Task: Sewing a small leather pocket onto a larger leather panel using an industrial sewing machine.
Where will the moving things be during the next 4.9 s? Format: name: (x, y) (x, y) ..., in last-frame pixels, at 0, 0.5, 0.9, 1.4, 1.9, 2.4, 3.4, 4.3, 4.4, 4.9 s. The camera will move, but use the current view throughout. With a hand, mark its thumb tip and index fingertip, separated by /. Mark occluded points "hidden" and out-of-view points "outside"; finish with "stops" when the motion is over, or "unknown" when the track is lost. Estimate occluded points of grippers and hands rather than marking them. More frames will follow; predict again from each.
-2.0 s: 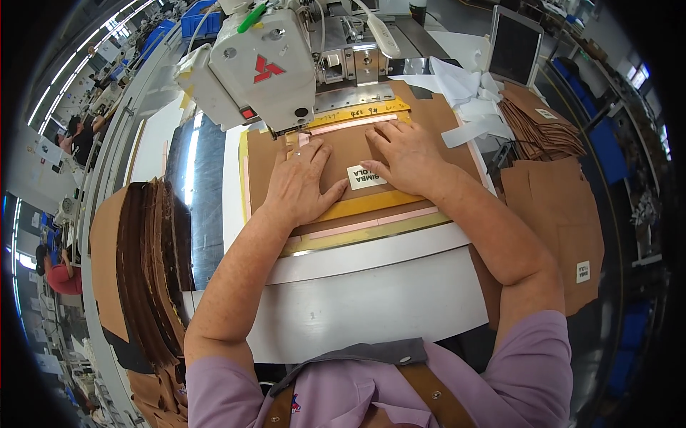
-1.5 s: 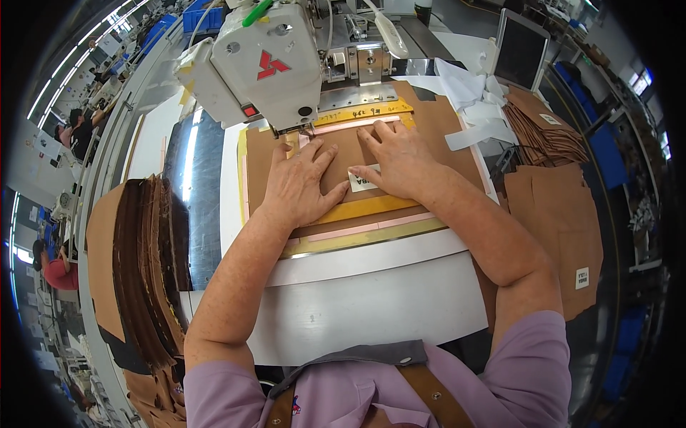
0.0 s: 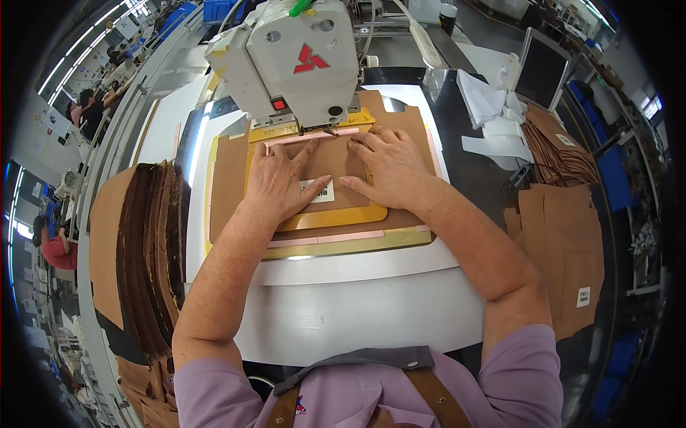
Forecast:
brown leather panel with labelled pocket: (322, 180) (311, 180) (304, 177) (301, 180) (303, 170) (302, 149) (303, 125) (327, 118) (339, 117) (383, 115)
left hand: (327, 177)/(312, 139) (314, 177)/(302, 147) (333, 179)/(335, 143) (336, 180)/(335, 144) (336, 176)/(337, 153) (328, 184)/(335, 159) (279, 164)/(269, 141) (251, 162)/(233, 149) (260, 161)/(247, 149) (276, 148)/(268, 154)
right hand: (346, 179)/(357, 142) (339, 187)/(343, 153) (351, 197)/(351, 181) (350, 214)/(355, 207) (352, 207)/(354, 198) (352, 189)/(348, 173) (372, 148)/(377, 126) (392, 137)/(411, 114) (405, 134)/(419, 116) (440, 120)/(441, 122)

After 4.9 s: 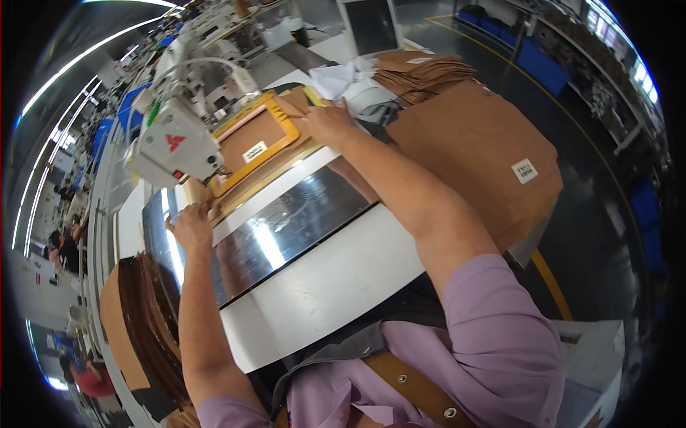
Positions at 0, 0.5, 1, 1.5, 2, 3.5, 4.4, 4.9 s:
brown leather panel with labelled pocket: (253, 143) (398, 142) (468, 164) (469, 154) stops
white reinforcement strip: hidden hidden hidden hidden hidden (306, 144) (258, 181) (259, 171)
left hand: (203, 207)/(201, 214) (350, 244)/(345, 244) (310, 253)/(299, 243) (138, 361)/(134, 360) (107, 345)/(107, 349) (234, 219)/(225, 205) (274, 217)/(245, 196) (269, 196)/(241, 185)
right hand: (303, 119)/(309, 120) (471, 77)/(466, 70) (504, 107)/(506, 94) (263, 224)/(255, 215) (240, 253)/(235, 247) (308, 140)/(311, 137) (290, 199)/(285, 172) (282, 186)/(285, 154)

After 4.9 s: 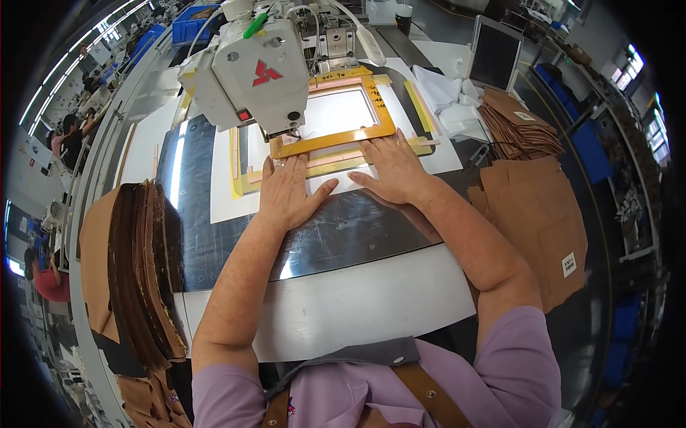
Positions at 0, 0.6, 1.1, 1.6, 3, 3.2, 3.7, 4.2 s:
plain brown leather panel: (96, 262) (96, 262) (96, 262) (96, 262) (341, 246) (340, 279) (341, 295) (318, 267)
left hand: (335, 181)/(301, 152) (340, 187)/(312, 152) (342, 179)/(303, 147) (190, 204)/(168, 199) (274, 340)/(274, 331) (278, 326)/(270, 286) (321, 275)/(311, 243) (276, 297)/(269, 281)
right hand: (351, 176)/(364, 141) (353, 176)/(369, 140) (358, 166)/(373, 138) (389, 139)/(410, 117) (351, 172)/(327, 180) (393, 150)/(364, 172) (339, 259)/(331, 234) (385, 288)/(364, 261)

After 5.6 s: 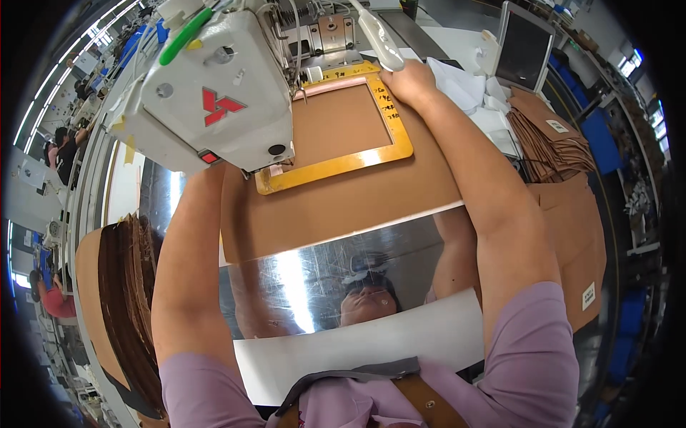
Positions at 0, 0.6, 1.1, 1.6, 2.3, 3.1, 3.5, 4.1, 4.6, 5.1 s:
plain brown leather panel: (343, 171) (338, 142) (329, 134) (324, 136) (331, 133) (336, 128) (329, 119) (345, 112) (333, 124) (333, 125)
left hand: (241, 141)/(234, 135) (235, 176)/(229, 157) (271, 219)/(243, 180) (270, 228)/(236, 183) (265, 240)/(238, 195) (255, 232)/(241, 203) (255, 217)/(234, 190) (268, 205)/(263, 188) (253, 210)/(252, 206) (236, 220)/(228, 214)
right hand: (381, 75)/(388, 82) (417, 96)/(418, 78) (425, 141)/(429, 114) (428, 145)/(434, 115) (437, 181)/(441, 148) (443, 177)/(445, 150) (445, 166)/(444, 141) (457, 148)/(455, 130) (455, 160)/(452, 140) (442, 165)/(446, 155)

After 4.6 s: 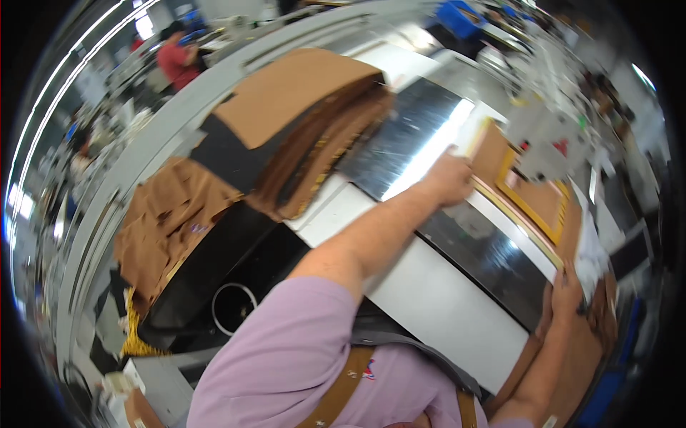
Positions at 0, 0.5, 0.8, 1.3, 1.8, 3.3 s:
small brown leather pocket with white label: (611, 295) (611, 295) (611, 295) (611, 303) (613, 271) (533, 214)
left hand: (469, 182)/(465, 180) (460, 175)/(458, 167) (457, 180)/(463, 164) (449, 167)/(452, 163) (472, 193)/(475, 188) (499, 147)/(496, 143)
right hand: (561, 273)/(567, 262) (558, 266)/(562, 264) (558, 268)/(561, 270) (601, 285)/(606, 286) (610, 287)/(609, 287) (556, 195)/(556, 198)

